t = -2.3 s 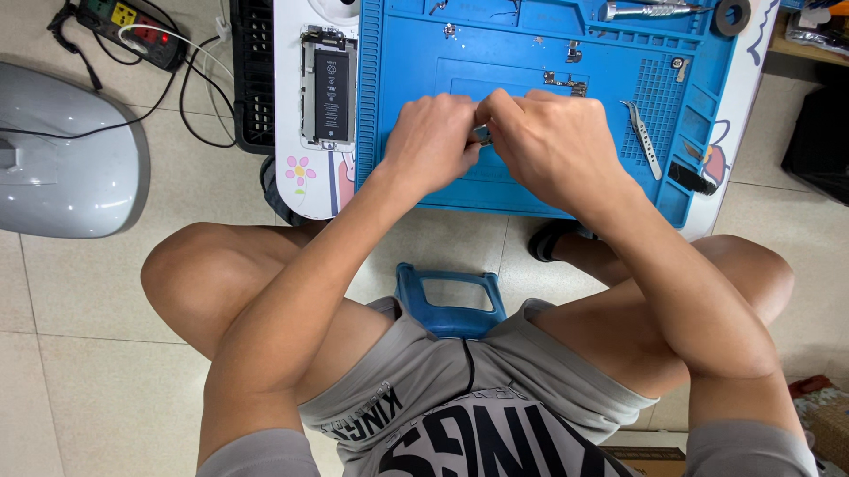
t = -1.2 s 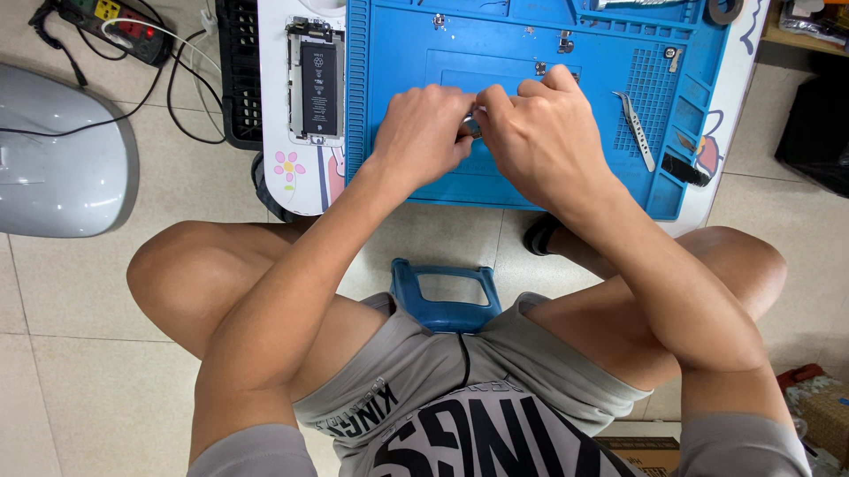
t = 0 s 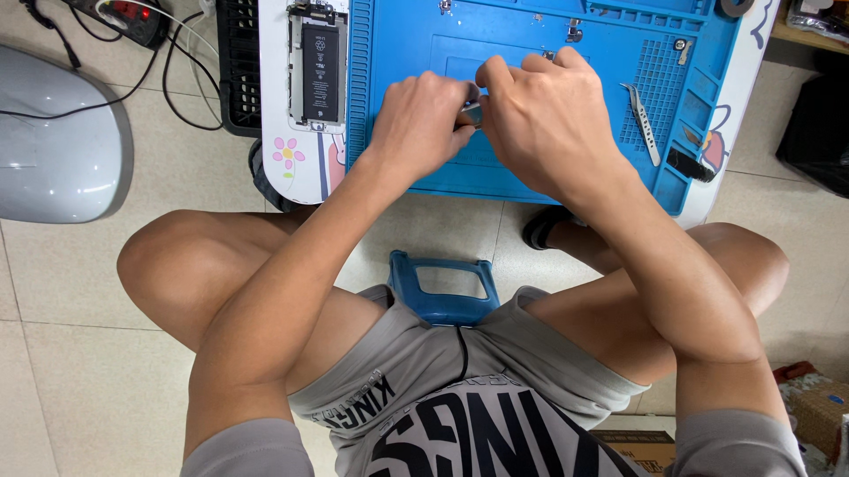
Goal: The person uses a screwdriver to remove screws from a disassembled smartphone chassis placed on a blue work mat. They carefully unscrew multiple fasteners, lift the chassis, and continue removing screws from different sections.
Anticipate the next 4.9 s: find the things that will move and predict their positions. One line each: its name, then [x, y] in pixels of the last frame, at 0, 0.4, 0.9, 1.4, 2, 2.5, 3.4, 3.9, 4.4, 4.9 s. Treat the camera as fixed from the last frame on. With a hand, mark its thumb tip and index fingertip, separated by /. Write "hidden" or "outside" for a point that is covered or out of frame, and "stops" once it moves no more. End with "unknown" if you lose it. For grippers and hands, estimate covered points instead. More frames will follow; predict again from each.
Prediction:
left hand: [460, 121]/[465, 110] [459, 122]/[477, 107] [473, 128]/[462, 88] [469, 128]/[471, 72] [469, 126]/[460, 88] [461, 119]/[467, 104] [469, 126]/[468, 105] [470, 127]/[470, 108] [466, 125]/[472, 105] [468, 128]/[463, 109]
right hand: [485, 89]/[497, 85] [483, 94]/[516, 108] [496, 66]/[500, 50] [495, 50]/[504, 27] [486, 70]/[483, 59] [488, 94]/[520, 97] [494, 103]/[517, 109] [500, 112]/[524, 115] [493, 107]/[525, 107] [501, 105]/[509, 111]

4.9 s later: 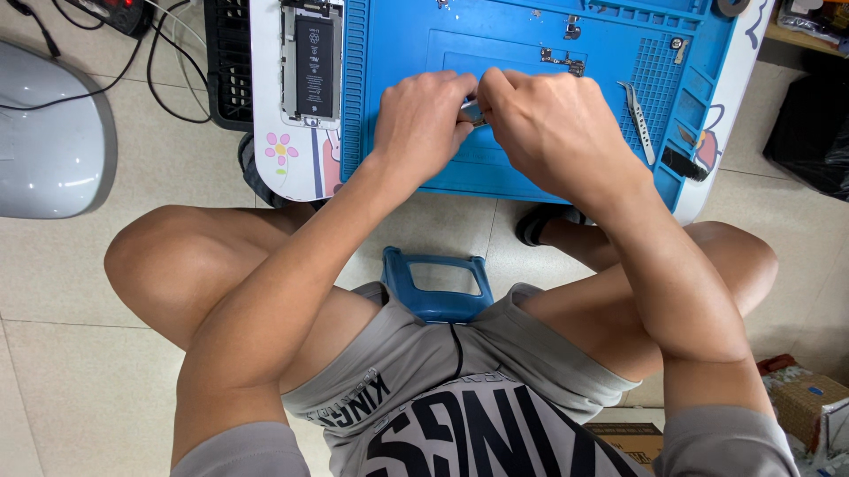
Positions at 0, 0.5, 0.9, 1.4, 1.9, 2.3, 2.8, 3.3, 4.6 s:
left hand: [466, 124]/[461, 105] [463, 125]/[461, 106] [462, 120]/[466, 104] [455, 116]/[468, 104] [463, 125]/[454, 113] [474, 119]/[462, 126] [466, 117]/[464, 123] [458, 115]/[466, 120] [467, 123]/[468, 113]
right hand: [501, 102]/[509, 108] [498, 99]/[508, 112] [517, 96]/[507, 92] [509, 83]/[509, 83] [504, 97]/[508, 110] [495, 107]/[504, 113] [489, 115]/[505, 115] [503, 119]/[500, 102] [481, 106]/[504, 94]

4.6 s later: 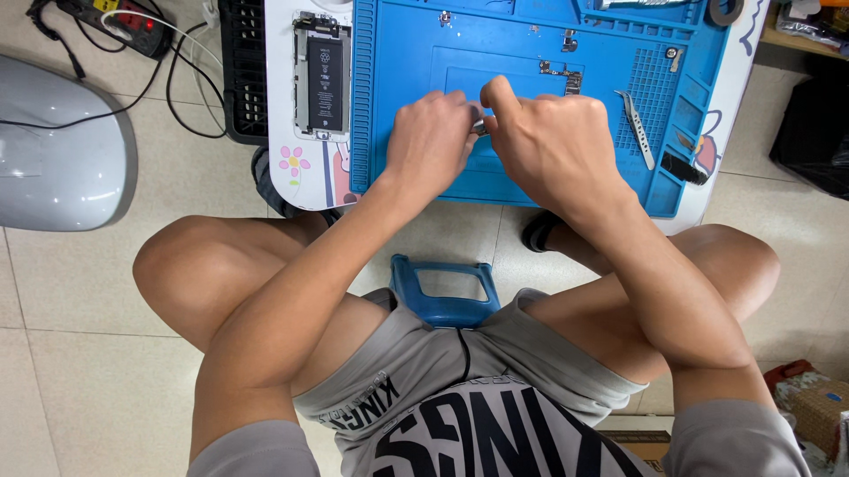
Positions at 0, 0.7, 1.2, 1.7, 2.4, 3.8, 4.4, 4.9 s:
left hand: [472, 133]/[472, 123] [469, 135]/[473, 123] [469, 136]/[472, 121] [472, 132]/[472, 120] [481, 128]/[466, 136] stops
right hand: [483, 116]/[505, 105] [510, 125]/[516, 123] [503, 123]/[526, 126] [517, 117]/[530, 115] [509, 123]/[512, 125] [500, 129]/[502, 123] [510, 130]/[511, 130] [510, 129]/[510, 126]

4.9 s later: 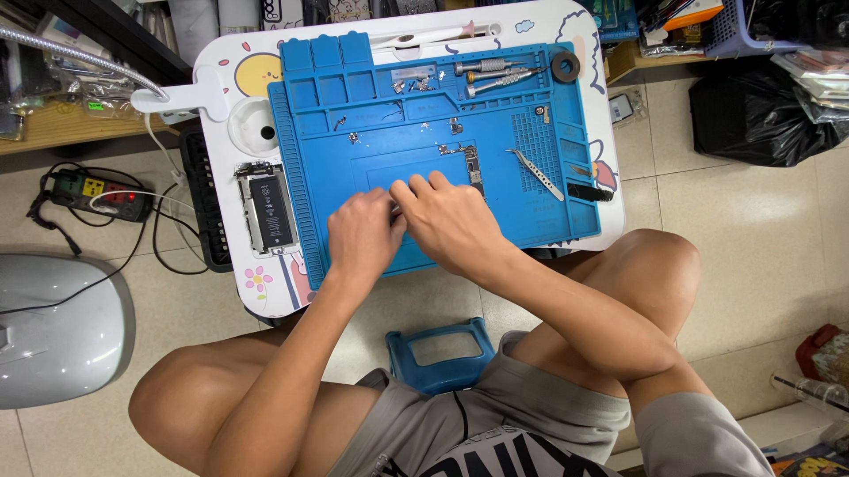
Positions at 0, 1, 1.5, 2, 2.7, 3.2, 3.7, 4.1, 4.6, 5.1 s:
left hand: [391, 218]/[387, 225] [392, 212]/[386, 228] [400, 219]/[396, 212] [398, 218]/[394, 213] [396, 218]/[391, 213] [397, 218]/[383, 216] [394, 218]/[386, 218] [396, 218]/[384, 221] [394, 217]/[382, 221] [402, 213]/[391, 209]
right hand: [414, 211]/[412, 209] [412, 210]/[411, 207] [412, 193]/[416, 198] [413, 203]/[417, 203] [404, 195]/[412, 198] [395, 194]/[398, 196] [396, 191]/[408, 198] [401, 198]/[406, 201] [399, 202]/[404, 201] [390, 198]/[424, 202]

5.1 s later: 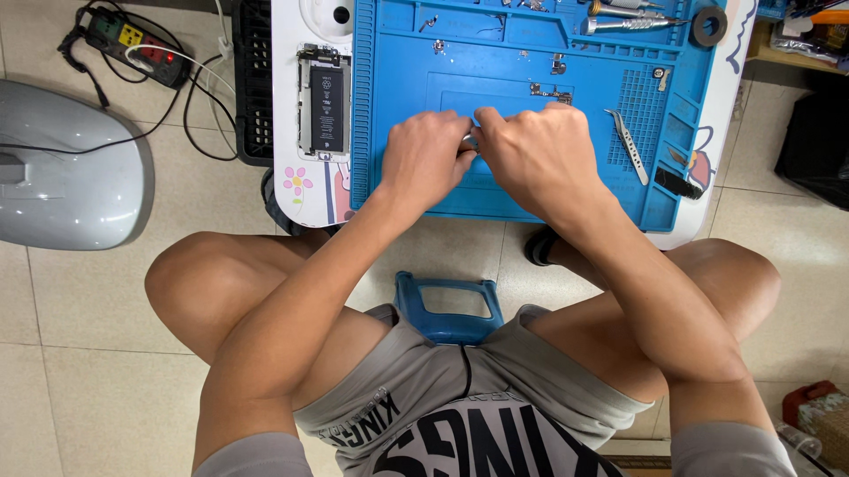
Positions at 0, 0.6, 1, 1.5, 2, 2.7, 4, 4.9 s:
open smartphone chassis: [468, 142] [483, 139] [500, 136] [523, 151] [525, 185] [534, 209] [530, 217] [513, 178]
light blue precision screwdriver: hidden [554, 127] [620, 119] [578, 168] [567, 174] [563, 178] [554, 177] [578, 137]
left hand: [469, 150]/[459, 141] [466, 147]/[456, 153] [515, 149]/[505, 151] [537, 153]/[539, 159] [535, 156]/[543, 118] [523, 180]/[528, 173] [511, 182]/[527, 181] [482, 144]/[497, 133]
right hand: [469, 127]/[505, 142] [551, 119]/[549, 111] [624, 136]/[613, 110] [536, 166]/[539, 166] [538, 174]/[542, 184] [532, 182]/[536, 192] [524, 184]/[530, 196] [575, 143]/[569, 137]

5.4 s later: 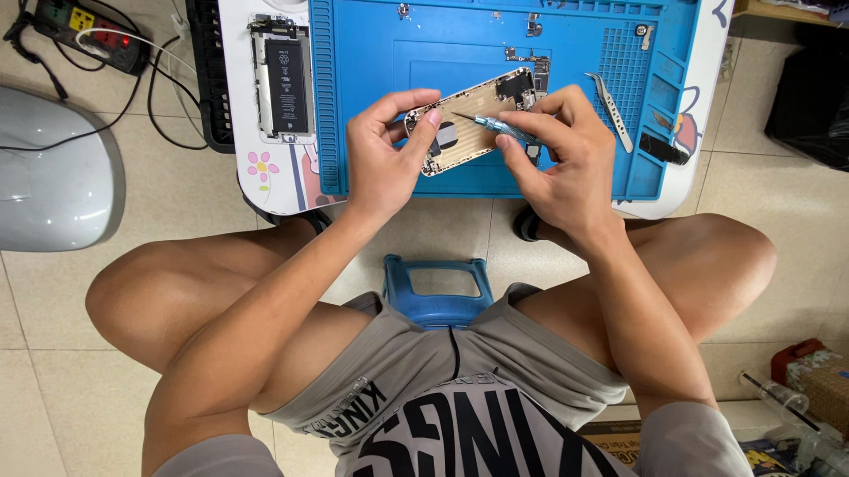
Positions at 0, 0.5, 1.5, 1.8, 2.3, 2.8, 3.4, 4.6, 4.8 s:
open smartphone chassis: [470, 123] [463, 124] [451, 129] stops
light blue precision screwdriver: [504, 129] [513, 129] [534, 134] [527, 151] [515, 164] [519, 157] [560, 127] [575, 96] [578, 90]
left hand: [436, 112]/[440, 95] [431, 117]/[433, 100] [441, 173]/[438, 146] [446, 138]/[459, 124] [477, 163]/[486, 142] [472, 151]/[478, 140] [461, 146]/[466, 141] [491, 129]/[476, 151] [502, 114]/[515, 123]
right hand: [500, 133]/[500, 112] [502, 129]/[503, 112] [522, 133]/[521, 123] [517, 149]/[510, 146] [519, 160]/[504, 166] [519, 154]/[504, 157] [583, 124]/[565, 115] [610, 83]/[581, 86] [614, 80]/[584, 80]

